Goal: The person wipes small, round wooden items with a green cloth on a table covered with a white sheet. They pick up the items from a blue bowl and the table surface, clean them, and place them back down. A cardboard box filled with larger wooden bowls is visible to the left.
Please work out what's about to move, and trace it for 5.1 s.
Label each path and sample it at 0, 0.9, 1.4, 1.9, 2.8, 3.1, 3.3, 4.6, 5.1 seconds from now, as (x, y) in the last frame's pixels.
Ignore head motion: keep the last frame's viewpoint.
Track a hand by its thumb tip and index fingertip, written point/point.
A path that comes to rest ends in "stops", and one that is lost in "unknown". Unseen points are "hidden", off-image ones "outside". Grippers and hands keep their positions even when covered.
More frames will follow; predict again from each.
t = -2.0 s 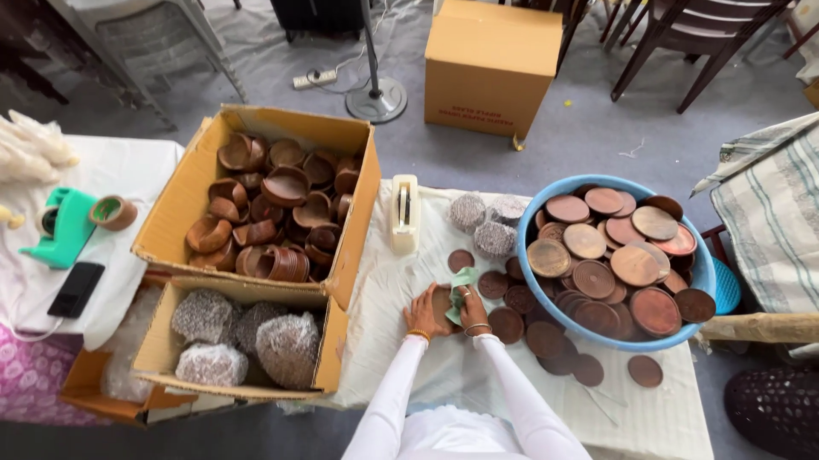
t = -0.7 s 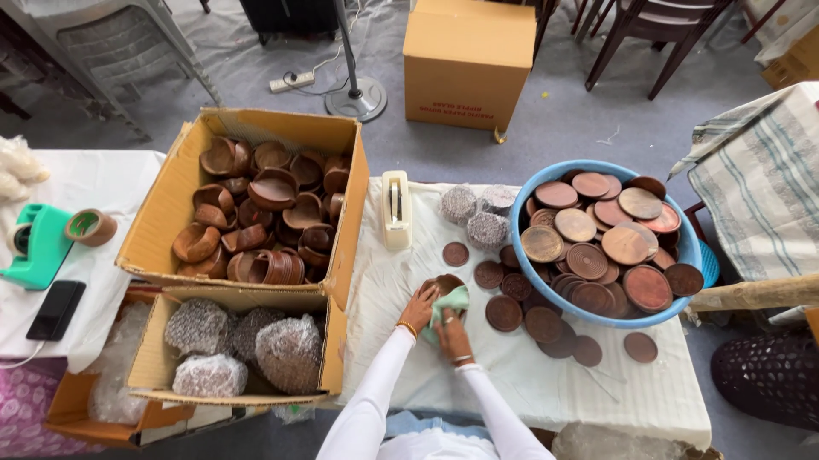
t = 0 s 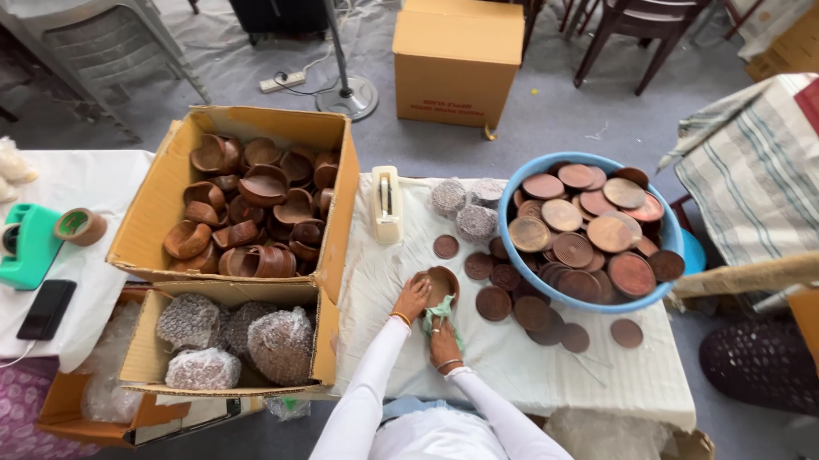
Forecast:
green cloth: (440, 314) (470, 289) (424, 283) (444, 268) (437, 277) (439, 283) (440, 288) (439, 277) (419, 276)
round wooden coaster holder bowl: (439, 287) (429, 284) (426, 300) (442, 306) (439, 305) (434, 299) (425, 285) (431, 290) (431, 292)
left hand: (427, 296)/(434, 281) (434, 290)/(430, 284) (432, 309)/(436, 292) (440, 300)/(445, 295) (435, 298)/(436, 287) (429, 291)/(433, 283) (413, 277)/(419, 271) (422, 282)/(425, 275) (417, 285)/(424, 287)
right hand: (436, 341)/(439, 313) (465, 304)/(468, 297) (424, 289)/(424, 280) (450, 274)/(452, 259) (445, 266)/(450, 261) (450, 274)/(450, 266) (443, 287)/(443, 279) (438, 280)/(446, 273) (415, 287)/(417, 276)

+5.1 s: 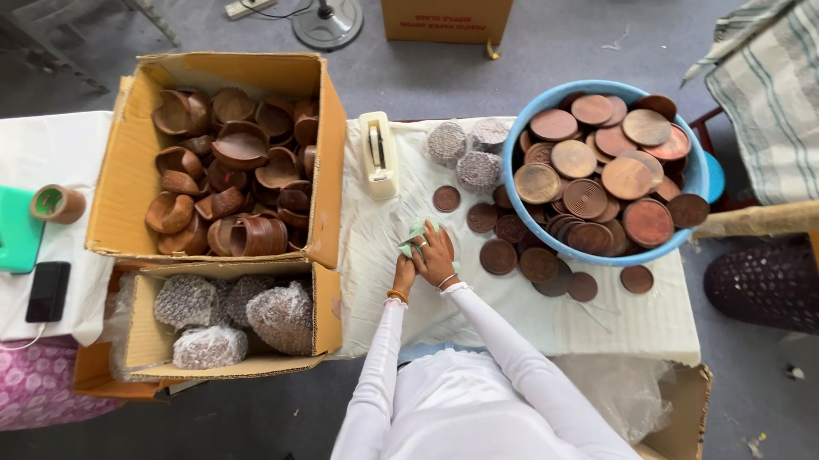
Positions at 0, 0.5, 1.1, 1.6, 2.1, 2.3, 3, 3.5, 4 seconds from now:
green cloth: (415, 238) (418, 227) (421, 243) (430, 241) (453, 251) (442, 243) (457, 251) (448, 231) (459, 252)
round wooden coaster holder bowl: (430, 248) (424, 255) (443, 255) (438, 255) (440, 251) (442, 251) (444, 256) stops
left hand: (415, 242)/(423, 243) (402, 249)/(410, 241) (421, 245)/(422, 235) (424, 238)/(427, 243) (422, 233)/(426, 233) (434, 239)/(435, 237) (426, 241)/(435, 242) (428, 245)/(429, 250) (427, 248)/(432, 255)
right hand: (411, 250)/(413, 238) (418, 226)/(420, 224) (423, 248)/(430, 233) (433, 225)/(432, 225) (459, 236)/(457, 230) (451, 236)/(453, 226) (461, 231)/(448, 230) (457, 221)/(459, 217) (461, 224)/(449, 229)

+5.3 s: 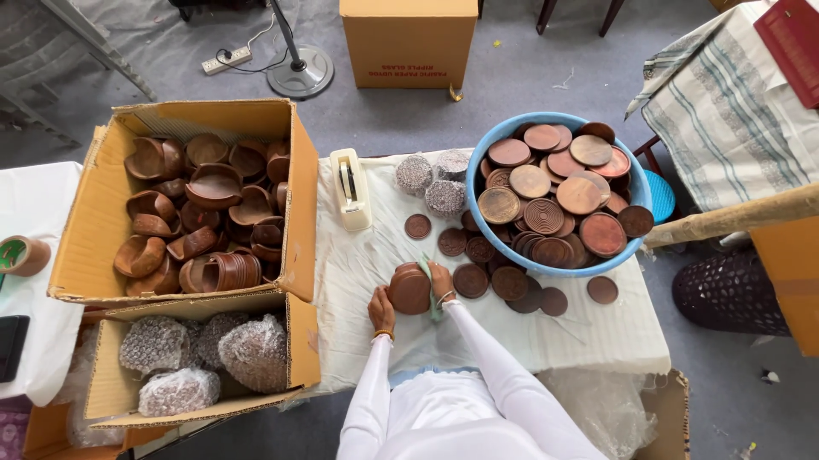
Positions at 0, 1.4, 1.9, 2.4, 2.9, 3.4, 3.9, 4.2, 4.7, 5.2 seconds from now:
green cloth: (431, 284) (418, 296) (435, 314) (416, 285) (403, 292) (422, 286) (411, 284) (415, 295) (420, 287) (421, 294)
round wooden coaster holder bowl: (409, 289) (402, 308) (414, 317) (411, 302) (416, 294) (414, 296) (420, 293) (422, 293) (421, 299) (430, 302)
left hand: (378, 286)/(389, 287) (375, 294)/(381, 298) (390, 296)/(396, 297) (381, 290)/(390, 296) (396, 288)/(401, 287) (395, 288)/(405, 281) (400, 287)/(401, 279) (415, 299)/(419, 291) (411, 300)/(415, 297) (404, 294)/(415, 293)
right hand: (433, 259)/(427, 267) (419, 296)/(421, 292) (430, 284)/(417, 292) (413, 299)/(419, 281) (398, 291)/(396, 287) (426, 269)/(429, 272) (409, 293)/(422, 273) (416, 278)/(415, 271) (427, 266)/(424, 273) (411, 301)/(422, 280)

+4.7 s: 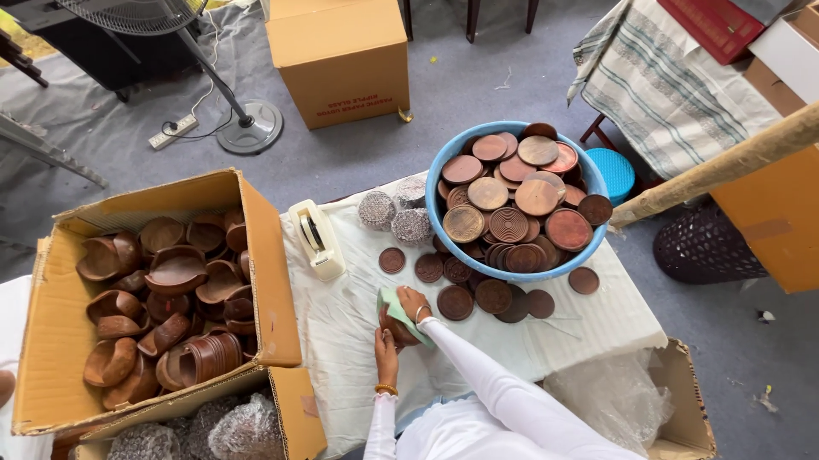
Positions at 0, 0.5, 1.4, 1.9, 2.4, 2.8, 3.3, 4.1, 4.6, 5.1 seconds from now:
green cloth: (397, 310) (395, 319) (411, 316) (430, 323) (438, 329) (446, 329) (527, 333) (508, 315) (495, 319) (493, 328)
round wooden coaster holder bowl: (398, 323) (408, 323) (403, 326) (414, 321) (408, 311) (400, 302) (409, 297) stops
dark brown wooden coaster: (454, 302) (454, 302) (454, 302) (454, 302) (454, 302) (454, 302) (454, 302) (452, 301) (411, 296) (410, 294)
left hand: (388, 327)/(392, 322) (381, 322)/(392, 318) (392, 337)/(393, 332) (413, 335)/(410, 328) (421, 325)/(420, 321) (407, 319)/(408, 315) (436, 339)/(418, 313) (450, 304)/(443, 298) (408, 315)/(413, 299) (421, 300)/(402, 285)
right hand: (398, 289)/(398, 295) (386, 328)/(392, 305) (398, 293)/(402, 302) (426, 304)/(421, 308) (426, 313)/(422, 317) (443, 314)/(437, 315) (530, 324)/(542, 306) (513, 322)/(504, 308) (499, 312)/(491, 305) (493, 319)/(486, 312)

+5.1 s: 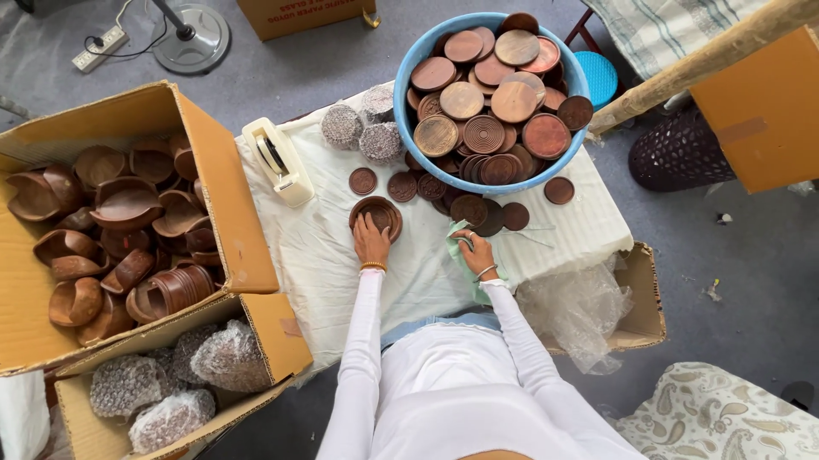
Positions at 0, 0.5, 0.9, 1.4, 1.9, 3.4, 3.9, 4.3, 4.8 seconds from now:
green cloth: (461, 249) (458, 274) (455, 274) (459, 272) (455, 272) (567, 158) (497, 235) (412, 220) (383, 248)
dark brown wooden coaster: (375, 218) (371, 220) (367, 223) (366, 223) (361, 223) (448, 218) (443, 225) (439, 230) (439, 230)
light brown wooden coaster: (517, 98) (517, 98) (517, 98) (517, 98) (517, 98) (514, 88) (411, 203) (406, 240) (370, 247)
left hand: (389, 224)/(368, 210) (382, 227)/(380, 225) (378, 234)/(373, 227) (374, 234)/(373, 230) (367, 235)/(370, 227) (434, 241)/(440, 227) (388, 206)/(423, 193) (380, 235)/(420, 225) (365, 243)/(383, 237)
right hand: (460, 241)/(454, 234) (437, 259)/(437, 256) (434, 259)/(436, 257) (436, 256)/(436, 255) (433, 256)/(434, 256) (508, 104)/(535, 97) (426, 243)/(427, 222) (428, 178)/(422, 180) (380, 289)/(372, 243)

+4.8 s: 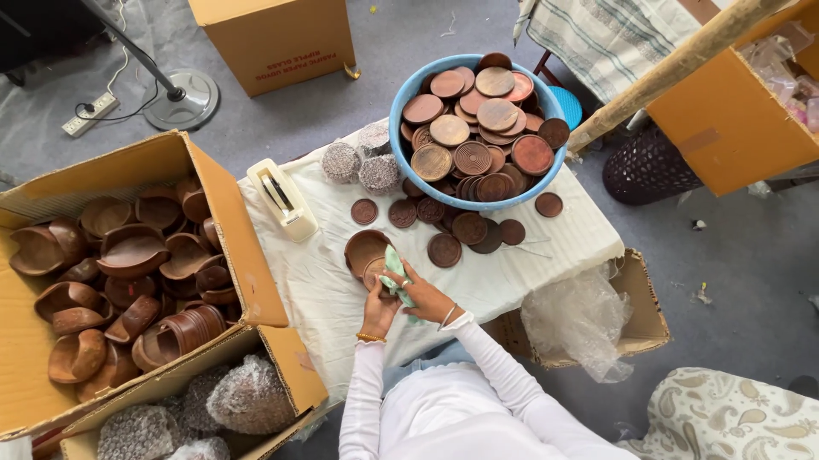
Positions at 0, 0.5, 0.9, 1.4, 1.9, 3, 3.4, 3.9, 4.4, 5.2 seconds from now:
green cloth: (397, 273) (397, 269) (393, 257) (384, 242) (389, 259) (386, 256) (375, 264) (366, 268) (370, 263) (368, 258)
light brown wooden coaster: (380, 277) (395, 281) (393, 273) (380, 260) (389, 267) (386, 261) (377, 262) (366, 257) (376, 260) (373, 263)
left hand: (375, 274)/(391, 267) (383, 278)/(409, 263) (368, 276)/(392, 255) (363, 259)/(380, 241) (372, 262)/(396, 246) (360, 259)/(383, 240) (348, 269)/(377, 242) (337, 266)/(374, 243) (342, 270)/(374, 247) (350, 269)/(371, 246)
right hand: (398, 315)/(386, 269) (410, 275)/(409, 259) (402, 270)/(400, 257) (392, 251)/(375, 239) (398, 266)/(385, 249) (394, 273)/(384, 258) (372, 291)/(365, 264) (368, 297)/(357, 268) (370, 286)/(357, 265) (371, 280)/(361, 259)

